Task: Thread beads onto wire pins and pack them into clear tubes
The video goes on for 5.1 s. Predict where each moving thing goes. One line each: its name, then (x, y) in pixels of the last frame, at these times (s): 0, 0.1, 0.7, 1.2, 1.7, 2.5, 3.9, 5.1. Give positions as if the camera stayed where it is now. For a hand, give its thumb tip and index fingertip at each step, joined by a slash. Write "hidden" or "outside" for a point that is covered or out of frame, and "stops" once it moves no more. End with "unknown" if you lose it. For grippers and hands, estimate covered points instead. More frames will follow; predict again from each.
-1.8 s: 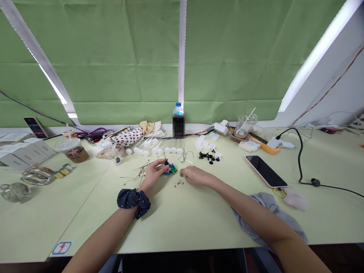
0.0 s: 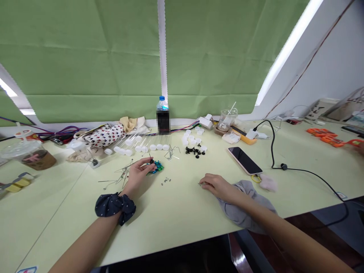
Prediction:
right hand: (203, 185)/(200, 186) (201, 185)/(199, 187) (170, 174)/(171, 175) (175, 175)/(172, 178) unknown

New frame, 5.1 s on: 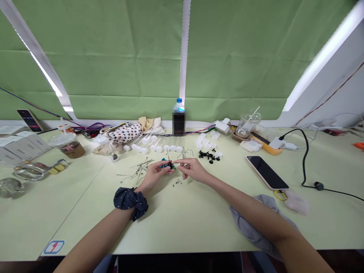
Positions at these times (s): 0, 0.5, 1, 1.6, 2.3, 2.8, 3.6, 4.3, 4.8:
black round bead: (170, 164) (170, 165) (171, 166) (171, 167) (171, 170) stops
thin wire pin: (169, 158) (170, 159) (170, 160) (171, 161) (171, 163) (172, 163) (172, 165) stops
left hand: (171, 168)/(172, 162) (171, 171)/(171, 165) (171, 171)/(171, 165) (172, 173)/(171, 168) (175, 174)/(170, 170) stops
right hand: (178, 167)/(173, 163) (177, 169)/(171, 167) (177, 170)/(172, 169) (178, 169)/(172, 169) (178, 166)/(180, 168) (180, 167)/(179, 168) (178, 166)/(180, 172) stops

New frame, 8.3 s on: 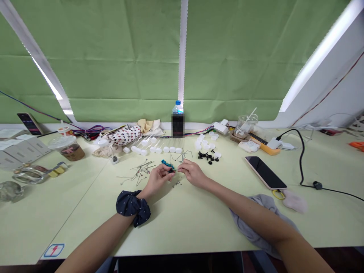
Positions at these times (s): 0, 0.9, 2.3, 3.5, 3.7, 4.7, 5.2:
black round bead: (171, 171) (164, 161) (168, 165) (170, 168) stops
black flared bead cap: hidden hidden (194, 155) (176, 167) stops
left hand: (175, 174)/(171, 171) (165, 164)/(164, 161) (166, 166)/(165, 162) (171, 171)/(169, 167) stops
right hand: (180, 169)/(177, 172) (185, 169)/(183, 171) (194, 156)/(191, 156) (177, 171)/(176, 166) (178, 168)/(177, 165) (177, 166)/(178, 174) (177, 165)/(178, 172)

